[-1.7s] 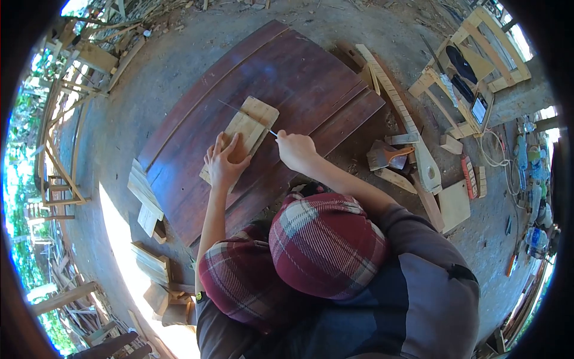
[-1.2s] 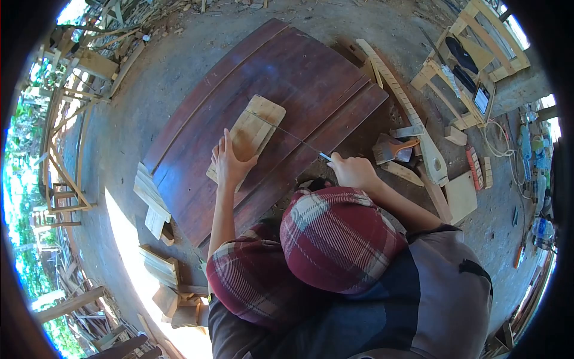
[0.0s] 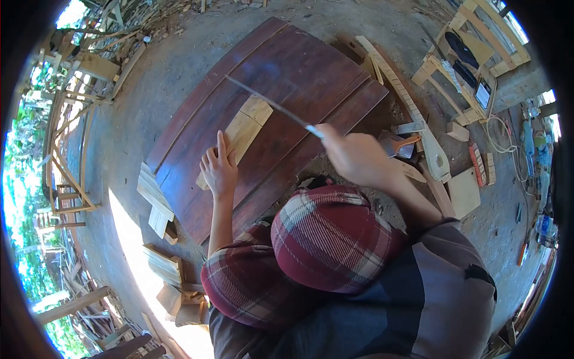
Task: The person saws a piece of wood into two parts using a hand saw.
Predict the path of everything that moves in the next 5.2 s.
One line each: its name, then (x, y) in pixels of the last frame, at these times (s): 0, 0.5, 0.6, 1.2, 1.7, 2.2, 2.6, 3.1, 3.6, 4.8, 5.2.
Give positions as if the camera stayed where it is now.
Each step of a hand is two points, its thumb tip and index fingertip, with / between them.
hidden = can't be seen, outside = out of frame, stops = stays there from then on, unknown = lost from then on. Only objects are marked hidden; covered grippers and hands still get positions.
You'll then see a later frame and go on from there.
thin hand saw: (285, 112) (258, 118) (259, 119) (238, 111) (248, 119) (260, 125) (230, 113) (246, 120) (263, 123) (240, 112) (257, 118)
left hand: (234, 151)/(220, 132) (232, 149)/(214, 132) (230, 148)/(211, 138) (240, 153)/(225, 149) (243, 153)/(231, 150) (236, 150)/(224, 148) stops
right hand: (330, 148)/(326, 132) (302, 148)/(281, 118) (305, 148)/(280, 120) (272, 132)/(255, 114) (295, 135)/(265, 117) (314, 142)/(283, 125) (274, 125)/(247, 111) (284, 138)/(256, 117) (322, 155)/(294, 130) (291, 137)/(268, 113) (310, 142)/(283, 118)

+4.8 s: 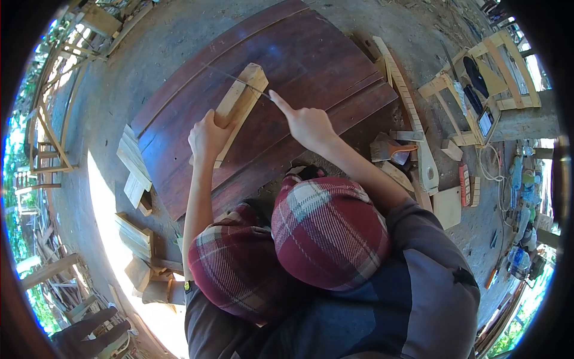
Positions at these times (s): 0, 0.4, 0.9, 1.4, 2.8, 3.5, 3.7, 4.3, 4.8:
thin hand saw: (247, 84) (265, 93) (283, 106) (259, 94) (273, 101) (276, 103) (253, 89) (265, 98) (273, 102)
right hand: (295, 121)/(277, 90) (316, 130)/(294, 99) (333, 148)/(315, 118) (308, 134)/(290, 104) (320, 143)/(305, 115) (321, 142)/(302, 115) (301, 122)/(279, 97) (309, 131)/(294, 108) (312, 140)/(300, 115)

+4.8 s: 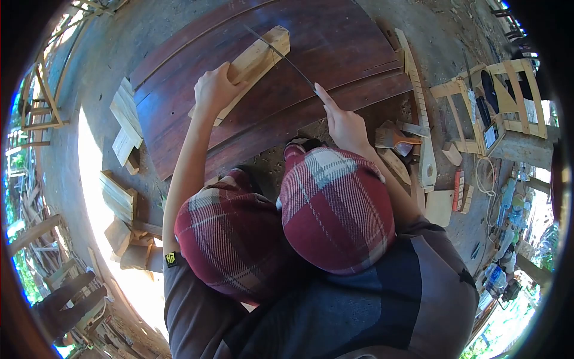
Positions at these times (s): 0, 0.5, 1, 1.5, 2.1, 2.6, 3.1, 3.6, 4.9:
thin hand saw: (292, 65) (286, 59) (264, 40) (298, 67) (265, 39) (256, 32) (283, 56) (291, 65) (277, 48)
right hand: (326, 110)/(319, 83) (323, 106)/(317, 79) (301, 74)/(289, 49) (335, 115)/(328, 88) (301, 83)/(291, 55) (294, 70)/(280, 42) (321, 105)/(313, 72) (325, 114)/(319, 83) (316, 98)/(309, 67)

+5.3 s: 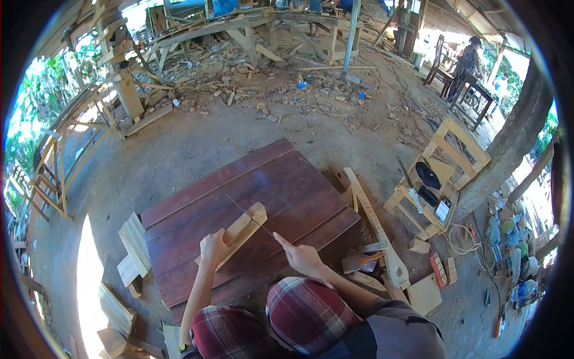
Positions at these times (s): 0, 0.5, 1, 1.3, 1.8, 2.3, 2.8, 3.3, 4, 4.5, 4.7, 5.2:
thin hand saw: (257, 223) (268, 232) (247, 212) (262, 227) (250, 215) (260, 223) (253, 218) (249, 214) (247, 214) (264, 231) (243, 211) (260, 227)
right hand: (286, 250)/(278, 231) (298, 261)/(290, 242) (272, 237)/(264, 218) (290, 259)/(282, 238) (272, 242)/(260, 219) (289, 253)/(277, 230) (283, 249)/(274, 229) (269, 239)/(263, 219) (274, 242)/(266, 223) (290, 260)/(283, 243) (269, 241)/(262, 222) (286, 257)/(280, 239)

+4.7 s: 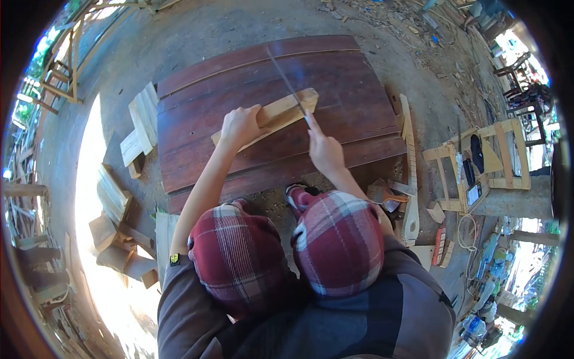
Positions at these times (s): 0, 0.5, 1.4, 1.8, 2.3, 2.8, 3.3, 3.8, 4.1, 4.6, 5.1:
thin hand saw: (292, 91) (306, 115) (301, 100) (304, 109) (310, 116) (307, 114) (302, 99) (303, 111) (296, 100) (289, 87) (305, 116)
right hand: (311, 136)/(312, 110) (325, 162)/(326, 138) (315, 149)/(318, 115) (316, 157)/(321, 125) (322, 165)/(328, 132) (321, 163)/(326, 132) (315, 138)/(315, 109) (325, 160)/(324, 133) (311, 138)/(311, 114) (305, 130)/(307, 104) (318, 155)/(320, 133)

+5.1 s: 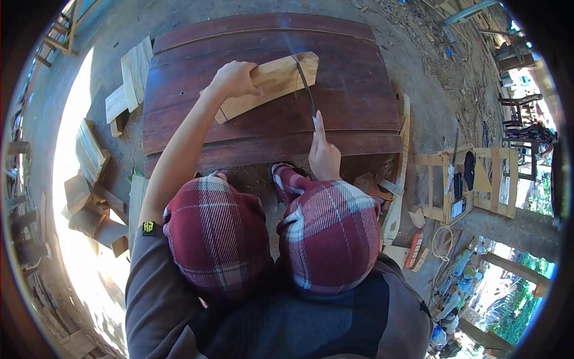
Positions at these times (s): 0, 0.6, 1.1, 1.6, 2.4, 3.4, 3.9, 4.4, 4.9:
thin hand saw: (309, 92) (296, 60) (311, 96) (312, 92) (308, 80) (321, 102) (296, 60) (327, 109) (304, 76)
left hand: (260, 94)/(248, 78) (261, 96)/(251, 79) (262, 99)/(256, 81) stops
right hand: (314, 136)/(321, 114) (310, 111)/(314, 80) (322, 145)/(327, 120) (328, 141)/(330, 113) (324, 127)/(325, 99) (339, 154)/(341, 125) (312, 93)/(310, 72) (345, 148)/(348, 148) (319, 110)/(325, 113)

